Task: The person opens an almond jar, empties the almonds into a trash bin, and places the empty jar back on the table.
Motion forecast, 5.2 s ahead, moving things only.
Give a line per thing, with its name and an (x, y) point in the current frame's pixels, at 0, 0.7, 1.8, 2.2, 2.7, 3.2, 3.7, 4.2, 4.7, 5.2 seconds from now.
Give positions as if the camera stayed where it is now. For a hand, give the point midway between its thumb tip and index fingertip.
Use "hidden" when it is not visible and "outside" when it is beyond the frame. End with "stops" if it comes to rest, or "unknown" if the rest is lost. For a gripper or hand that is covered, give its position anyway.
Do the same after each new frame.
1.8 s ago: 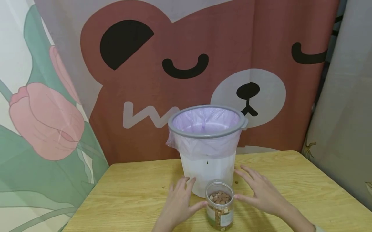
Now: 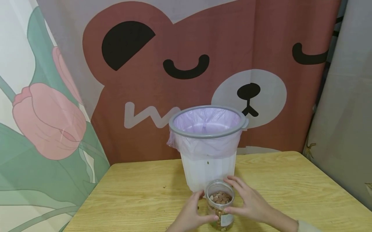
left hand: (213, 202) (218, 205) (219, 203) (220, 203) (220, 202) (223, 201) (224, 202) (225, 204) (220, 201) (225, 204)
right hand: (225, 194) (222, 195) (219, 196) (218, 197) (219, 196) (221, 194) (224, 195) (224, 197) (224, 198) (221, 200)

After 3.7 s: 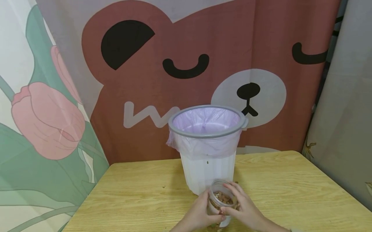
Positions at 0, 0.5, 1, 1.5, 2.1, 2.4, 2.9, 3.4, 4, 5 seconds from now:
left hand: (224, 202) (224, 204) (219, 201) (225, 204) (226, 205) stops
right hand: (223, 195) (224, 197) (223, 198) (220, 200) (215, 197) (214, 196) (217, 197) (218, 203) (219, 195) (221, 199)

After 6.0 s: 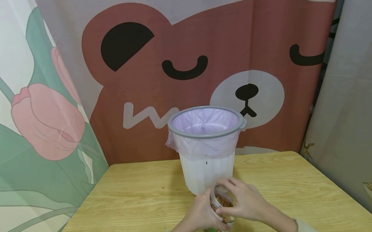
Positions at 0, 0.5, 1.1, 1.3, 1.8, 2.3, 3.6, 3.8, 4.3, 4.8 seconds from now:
right hand: (218, 197) (218, 199) (216, 197) (218, 194) (219, 197) (219, 199) (215, 199) (215, 201) (219, 205) (219, 195)

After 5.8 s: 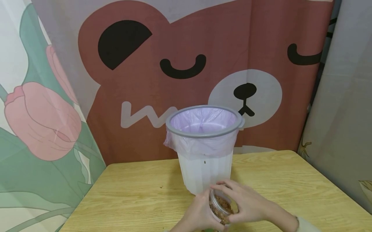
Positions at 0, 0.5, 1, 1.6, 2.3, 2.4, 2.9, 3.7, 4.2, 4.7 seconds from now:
clear round jar lid: (224, 202) (224, 200) (224, 199) (224, 198) (222, 195) (222, 195) (227, 197) (239, 202) (244, 205) (245, 208)
right hand: (220, 202) (217, 201) (216, 197) (217, 198) (220, 196) (221, 195) (227, 197) (237, 203) (242, 210) (248, 217)

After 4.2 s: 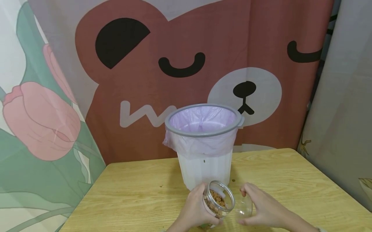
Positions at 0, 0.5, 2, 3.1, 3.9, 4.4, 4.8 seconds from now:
clear round jar lid: (243, 204) (245, 207) (243, 213) (244, 215) stops
right hand: (241, 209) (247, 216) (254, 229) stops

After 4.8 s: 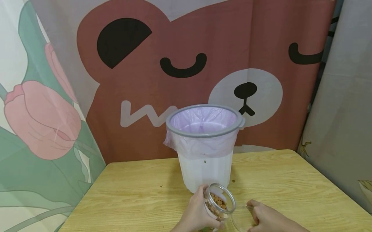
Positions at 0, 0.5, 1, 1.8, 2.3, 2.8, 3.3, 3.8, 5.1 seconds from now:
left hand: (221, 204) (221, 209) (219, 208) (219, 210) (219, 211) (220, 211) (220, 214) stops
right hand: (256, 231) (256, 231) (251, 220) (250, 187) (250, 166) (249, 155) (247, 140) (242, 135) (234, 132)

